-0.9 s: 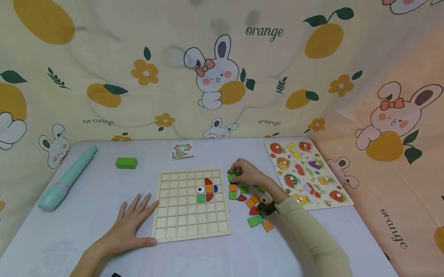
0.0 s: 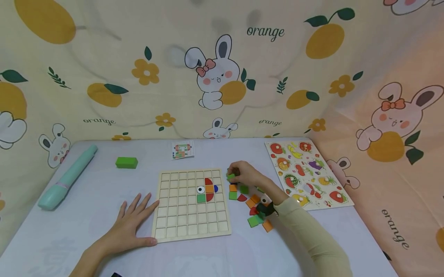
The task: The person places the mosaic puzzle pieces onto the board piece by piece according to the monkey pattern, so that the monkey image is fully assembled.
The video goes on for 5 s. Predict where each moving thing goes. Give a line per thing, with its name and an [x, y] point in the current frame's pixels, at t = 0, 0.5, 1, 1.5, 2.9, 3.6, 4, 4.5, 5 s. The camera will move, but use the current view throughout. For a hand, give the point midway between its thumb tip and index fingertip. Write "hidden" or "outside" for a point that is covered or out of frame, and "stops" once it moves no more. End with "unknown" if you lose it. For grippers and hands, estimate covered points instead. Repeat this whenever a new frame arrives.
green square tile: [231, 178] [206, 178] [199, 182] stops
green square tile: [262, 189] [262, 189] [262, 189] [262, 189] [262, 187] [198, 178] [191, 180] stops
right hand: [233, 178] [210, 177] [202, 180] [204, 178] [264, 187] [202, 177] [194, 179] stops

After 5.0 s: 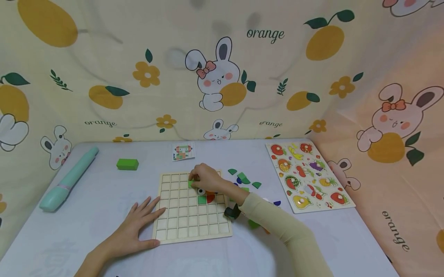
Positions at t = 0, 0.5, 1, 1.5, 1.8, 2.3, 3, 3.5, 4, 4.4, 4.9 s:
green square tile: [233, 197] [233, 197] [233, 197] [232, 198] [226, 192] [187, 182] [183, 184] stops
right hand: [194, 183] [215, 179] [234, 198] [234, 198] [229, 192] [191, 180] [185, 182] [193, 178] [249, 205] [246, 201] [246, 201]

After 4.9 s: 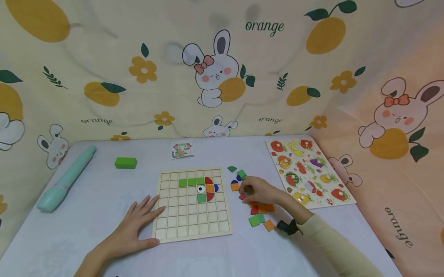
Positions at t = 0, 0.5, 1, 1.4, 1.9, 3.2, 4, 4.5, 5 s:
red quarter-circle tile: [243, 196] [238, 186] [196, 172] [175, 181] stops
orange square tile: [235, 187] [235, 187] [235, 187] [235, 187] [235, 187] [235, 187] [235, 190] [236, 191] [209, 184]
right hand: [245, 198] [241, 192] [198, 176] [179, 180] [177, 184] [235, 192] [238, 190] [239, 192] [211, 182]

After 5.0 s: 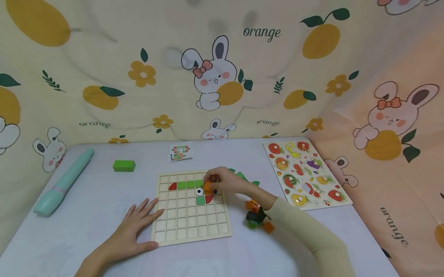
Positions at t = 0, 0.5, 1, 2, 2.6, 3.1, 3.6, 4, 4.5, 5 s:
orange square tile: [208, 186] [174, 190] [172, 193] stops
blue semicircle tile: [232, 184] [232, 184] [232, 184] [232, 184] [232, 184] [232, 183] [227, 178] [190, 183] [163, 193] [163, 195]
right hand: [210, 184] [178, 189] [174, 191] [175, 195] [216, 178] [235, 183] [231, 179] [193, 183] [167, 192] [166, 196]

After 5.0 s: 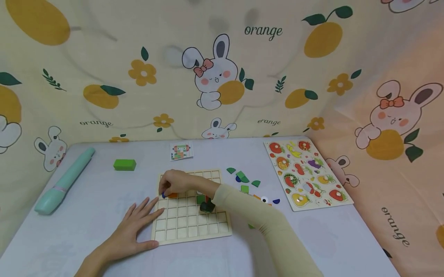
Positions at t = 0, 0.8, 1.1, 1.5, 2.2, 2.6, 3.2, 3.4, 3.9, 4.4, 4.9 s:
round white eye tile: [264, 199] [264, 199] [264, 199] [264, 197] [263, 194] [260, 191] [187, 190] [182, 193] stops
right hand: [166, 195] [178, 184] [226, 188] [259, 197] [265, 197] [259, 190] [191, 188] [185, 190] [183, 192] stops

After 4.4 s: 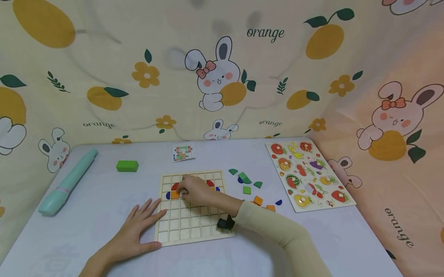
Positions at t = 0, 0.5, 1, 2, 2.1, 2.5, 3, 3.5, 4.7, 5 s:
green square tile: [247, 190] [247, 190] [247, 190] [247, 190] [247, 190] [247, 190] [247, 190] [248, 192] [209, 198] [189, 201]
right hand: [184, 195] [185, 194] [187, 193] [252, 182] [251, 181] [247, 175] [252, 176] [251, 192] [211, 196] [192, 199]

